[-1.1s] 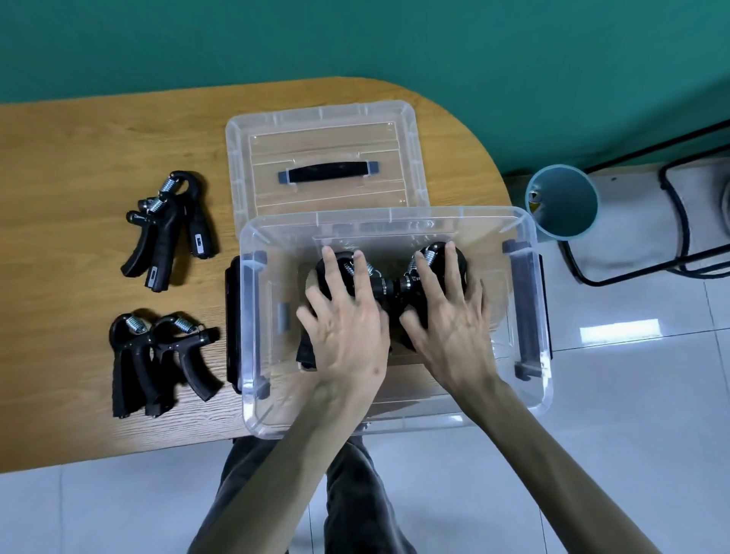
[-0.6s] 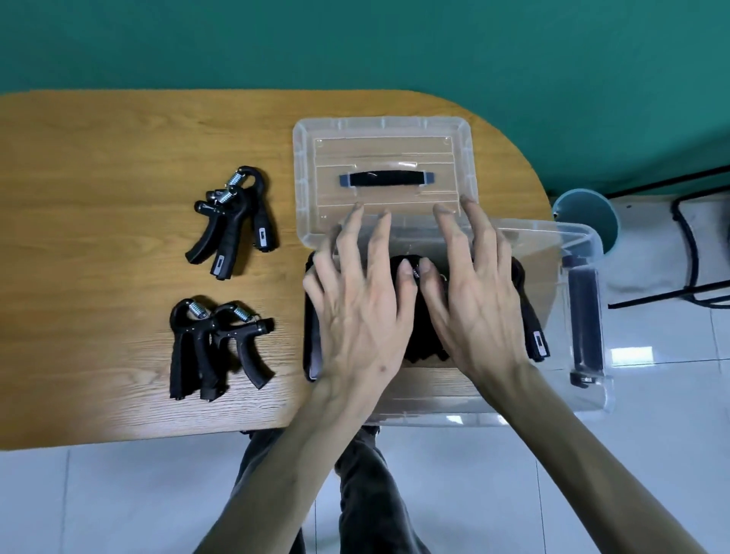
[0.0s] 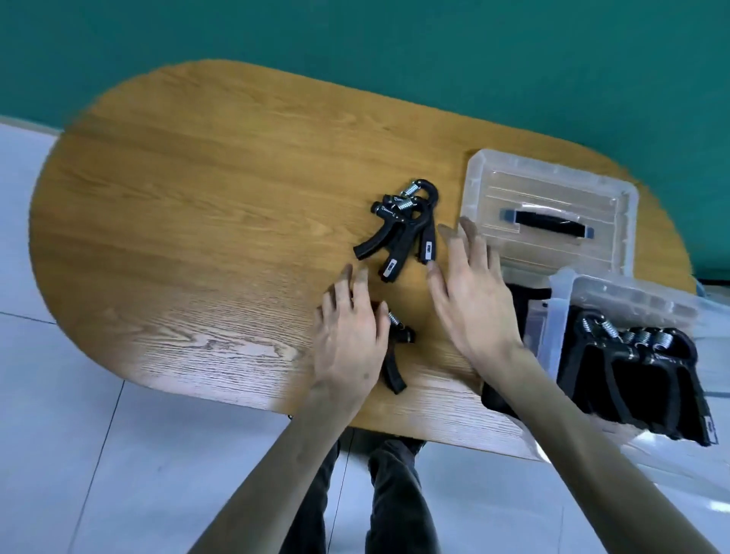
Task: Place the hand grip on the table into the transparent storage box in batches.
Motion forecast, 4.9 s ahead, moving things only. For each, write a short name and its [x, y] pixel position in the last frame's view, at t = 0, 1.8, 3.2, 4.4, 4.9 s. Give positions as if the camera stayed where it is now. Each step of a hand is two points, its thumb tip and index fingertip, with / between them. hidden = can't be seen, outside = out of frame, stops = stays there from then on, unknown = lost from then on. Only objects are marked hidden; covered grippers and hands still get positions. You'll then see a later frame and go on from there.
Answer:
black hand grip: hidden [362, 289] [591, 350] [605, 352] [605, 352]
black hand grip with counter: [396, 234] [438, 231] [684, 379] stops
left hand: [379, 300]/[357, 269] [383, 307]/[361, 256] [619, 376]/[627, 320] [581, 314]/[563, 269] [424, 326]/[394, 282]
right hand: [436, 261]/[447, 227] [411, 260]/[428, 210] [675, 414]/[701, 357] [641, 307]/[657, 271] [464, 262]/[481, 222]

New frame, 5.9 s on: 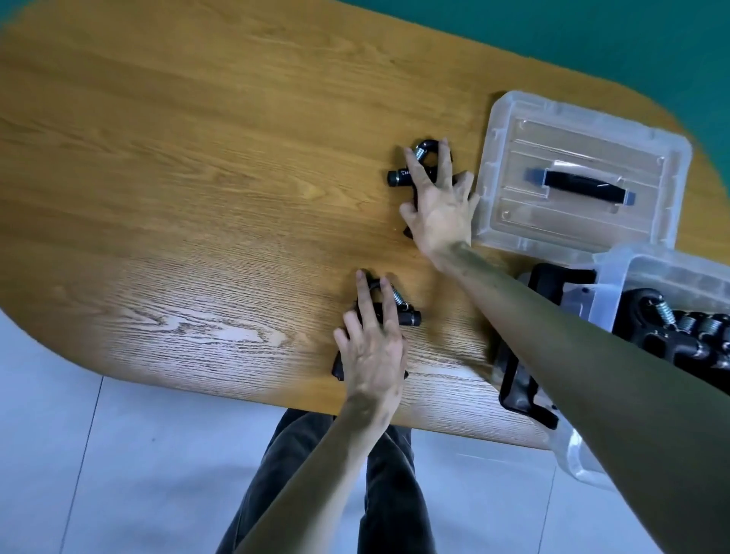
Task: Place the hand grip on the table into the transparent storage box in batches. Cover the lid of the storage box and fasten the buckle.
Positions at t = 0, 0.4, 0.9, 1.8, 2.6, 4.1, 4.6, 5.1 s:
black hand grip: [376, 322] [363, 307] [426, 252] [682, 336] [670, 350] [663, 352] stops
black hand grip with counter: [424, 183] [434, 186] [536, 202] outside outside outside stops
transparent lid with black handle: [583, 186] [583, 186] [583, 186] [583, 186] [583, 186] hidden [688, 134] outside
left hand: [396, 346]/[375, 283] [388, 314]/[355, 260] [458, 267]/[425, 197] [717, 356]/outside outside/[714, 300] unknown
right hand: [413, 203]/[414, 146] [421, 212]/[431, 142] [536, 240]/[558, 146] outside outside unknown

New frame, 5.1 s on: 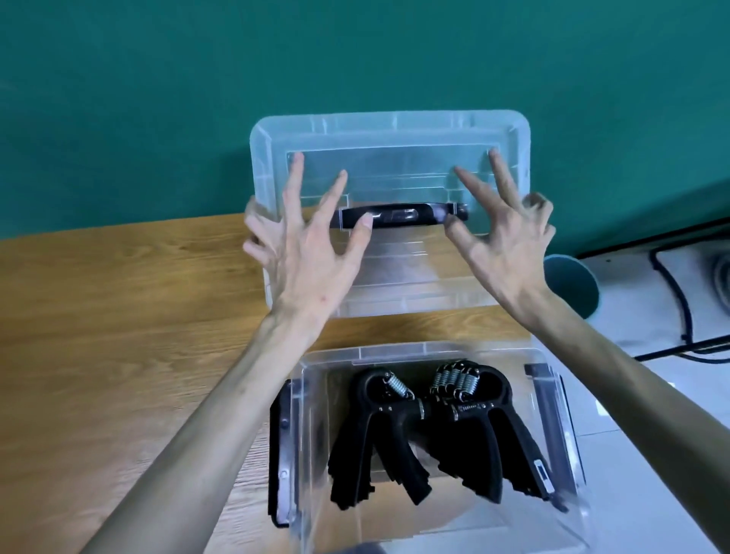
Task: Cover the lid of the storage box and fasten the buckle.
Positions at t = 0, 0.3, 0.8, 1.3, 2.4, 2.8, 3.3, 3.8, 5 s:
transparent lid with black handle: [394, 215] [414, 255] [431, 389] [435, 435] [436, 452] stops
black box buckle: [278, 455] [278, 455] [278, 455] [278, 455] [278, 455] [279, 440] [277, 445] [280, 448] [287, 475]
black box buckle: [573, 428] [573, 428] hidden hidden hidden hidden [590, 434] [592, 447] [607, 474]
left hand: [369, 214]/[342, 172] [387, 254]/[355, 207] [408, 407]/[380, 352] [408, 458]/[381, 397] [361, 466]/[325, 401] [356, 472]/[329, 405] [383, 473]/[344, 412] [382, 472]/[338, 411] [379, 493]/[339, 413]
right hand: [446, 213]/[461, 166] [482, 266]/[494, 206] [497, 407]/[504, 346] [501, 454]/[501, 391] [542, 460]/[583, 398] [540, 459]/[576, 395] [509, 463]/[540, 408] [498, 459]/[522, 407] [505, 485]/[511, 426]

